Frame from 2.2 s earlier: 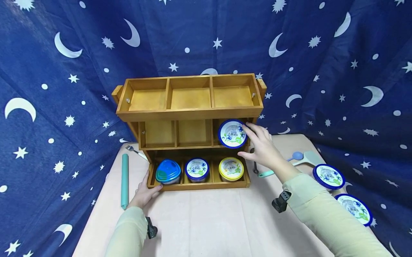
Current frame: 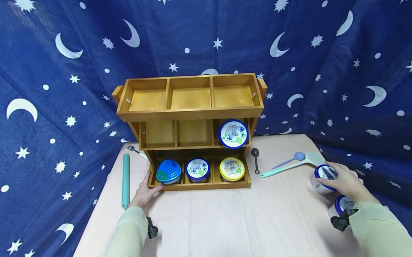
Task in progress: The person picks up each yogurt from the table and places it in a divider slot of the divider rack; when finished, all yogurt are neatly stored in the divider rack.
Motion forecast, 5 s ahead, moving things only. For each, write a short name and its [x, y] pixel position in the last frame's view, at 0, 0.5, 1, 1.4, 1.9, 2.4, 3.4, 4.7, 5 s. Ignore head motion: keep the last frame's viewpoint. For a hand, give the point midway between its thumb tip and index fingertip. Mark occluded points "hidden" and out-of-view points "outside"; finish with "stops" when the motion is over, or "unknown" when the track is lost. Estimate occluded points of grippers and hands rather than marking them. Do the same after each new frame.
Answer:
blue-rimmed yogurt cup: [327, 178] [327, 179] [325, 178] [322, 179] [316, 181] [296, 174] [264, 170] [218, 153] [207, 150]
right hand: [329, 170] [331, 176] [330, 177] [327, 177] [322, 177] [300, 171] [266, 171] [219, 156] [209, 153]

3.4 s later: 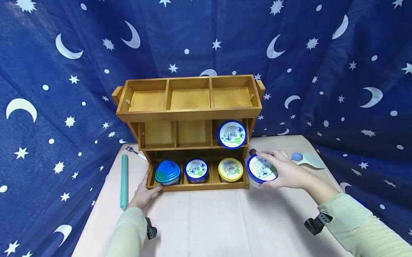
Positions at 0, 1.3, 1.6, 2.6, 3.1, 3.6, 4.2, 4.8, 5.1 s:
blue-rimmed yogurt cup: [262, 169] [217, 151] [207, 150] [195, 140] [196, 137] stops
right hand: [264, 171] [218, 155] [209, 153] [197, 142] [197, 139] [195, 139] [198, 144] [224, 145] [244, 145]

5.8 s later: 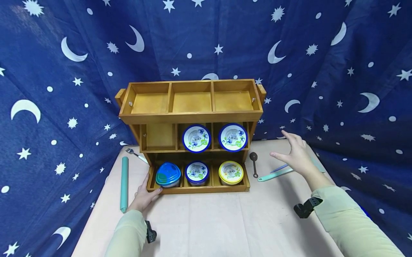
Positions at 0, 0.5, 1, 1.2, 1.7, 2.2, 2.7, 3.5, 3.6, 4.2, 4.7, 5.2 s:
blue-rimmed yogurt cup: [348, 214] [348, 214] [348, 214] [348, 214] [348, 214] [348, 214] [351, 215] [336, 211] [336, 211] [337, 209] [328, 203] [312, 189]
right hand: [282, 142] [304, 145] [321, 154] [327, 159] [337, 176] [346, 188] [339, 194] [317, 188] [317, 189] [323, 199] [320, 196] [305, 184]

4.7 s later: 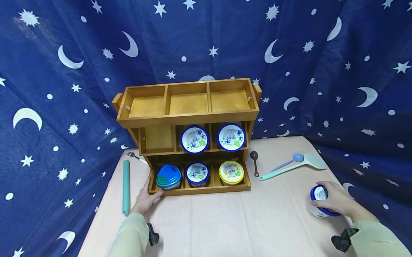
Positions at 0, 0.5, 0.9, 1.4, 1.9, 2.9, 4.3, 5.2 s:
blue-rimmed yogurt cup: [323, 201] [307, 188] [294, 182] [280, 175] [268, 169] [232, 170] [164, 151] [157, 145]
right hand: [321, 193] [305, 181] [292, 177] [277, 174] [265, 171] [229, 174] [164, 155] [157, 148]

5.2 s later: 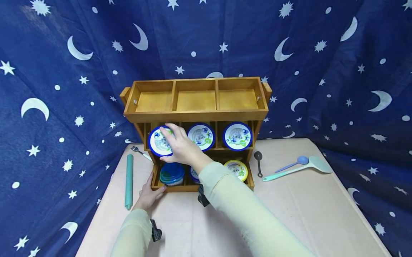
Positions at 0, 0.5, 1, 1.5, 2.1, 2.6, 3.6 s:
right hand: [163, 145] [163, 144] [169, 139] [169, 139] [173, 141] [185, 144] [226, 162]

